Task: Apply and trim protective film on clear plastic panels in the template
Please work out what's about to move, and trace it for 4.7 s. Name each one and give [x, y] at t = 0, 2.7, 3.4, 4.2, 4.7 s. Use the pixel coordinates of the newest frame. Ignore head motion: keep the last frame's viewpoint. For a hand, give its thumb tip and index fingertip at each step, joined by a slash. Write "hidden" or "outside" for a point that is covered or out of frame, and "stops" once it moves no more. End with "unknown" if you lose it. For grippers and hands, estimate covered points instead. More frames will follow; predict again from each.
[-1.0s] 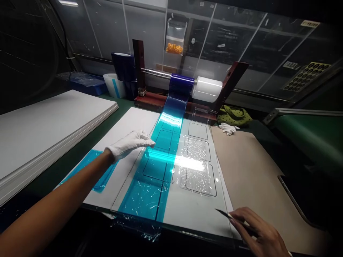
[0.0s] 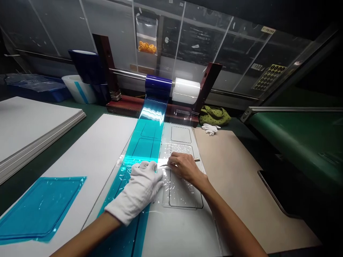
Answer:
slim craft knife: [180, 163] hidden [137, 199] [192, 224] [188, 217]
film-covered plastic panel: [122, 232] [122, 232] [122, 232] [110, 250] [25, 216]
left hand: [161, 178]/[160, 174] [117, 164]/[120, 156] [75, 252]/[76, 249] outside outside

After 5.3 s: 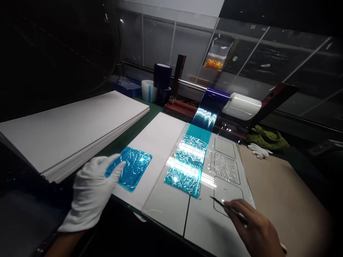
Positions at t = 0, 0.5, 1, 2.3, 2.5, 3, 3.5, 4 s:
slim craft knife: [238, 216] [196, 157] [220, 169] [208, 199] [221, 207] [230, 216] [256, 209] [249, 201]
film-covered plastic panel: [184, 176] [184, 176] [184, 176] [173, 174] [136, 160] [131, 164] [124, 159] [124, 159]
left hand: [127, 163]/[121, 155] [178, 161]/[176, 156] [178, 161]/[176, 157] unknown
right hand: [225, 207]/[222, 205] [187, 152]/[185, 155] [212, 162]/[210, 168] [195, 185]/[194, 180] [205, 189]/[202, 182] [218, 198]/[213, 193] [259, 202]/[254, 202] [252, 191]/[249, 192]

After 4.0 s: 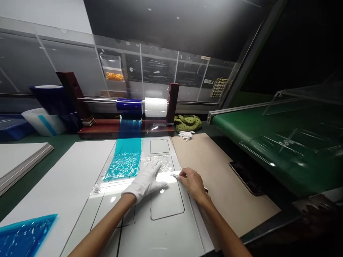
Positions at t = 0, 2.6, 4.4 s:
slim craft knife: [190, 183] [214, 188] [214, 188]

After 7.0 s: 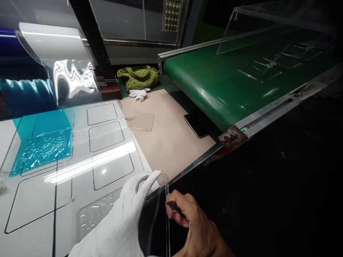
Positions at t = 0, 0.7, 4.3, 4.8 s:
slim craft knife: [174, 207] [175, 209] [181, 143] [181, 143]
clear plastic panel: [155, 218] [159, 218] [97, 177] [96, 177]
left hand: [157, 229]/[155, 173] [164, 250]/[164, 175] unknown
right hand: outside/[169, 220] outside/[170, 221] [106, 187]/[78, 157] [115, 110]/[123, 105]

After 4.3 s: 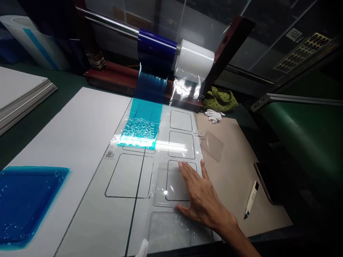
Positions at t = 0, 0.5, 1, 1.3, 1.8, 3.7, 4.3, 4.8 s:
slim craft knife: [251, 199] [251, 199] [251, 199] [251, 199] [251, 199] [251, 199] [251, 199] outside
clear plastic panel: [212, 146] [212, 146] [204, 204] [213, 253] [195, 231] hidden [169, 224] outside
right hand: [179, 203]/[178, 165] [206, 129]/[210, 125] [302, 243]/[283, 238] outside/[283, 240] outside outside [253, 200]/[249, 198] outside

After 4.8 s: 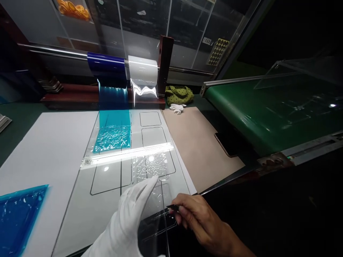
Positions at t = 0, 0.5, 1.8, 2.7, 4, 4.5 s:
slim craft knife: [176, 208] [179, 215] [205, 162] [205, 158] hidden hidden
clear plastic panel: [154, 221] [160, 225] [171, 196] [161, 200] hidden [98, 182]
left hand: [157, 238]/[156, 178] [165, 237]/[166, 181] [169, 210]/[173, 164] [167, 198]/[157, 157] unknown
right hand: [180, 209]/[168, 211] outside/[178, 230] [200, 163]/[193, 159] [234, 194]/[234, 204] [165, 153]/[158, 122] [159, 148]/[149, 121]

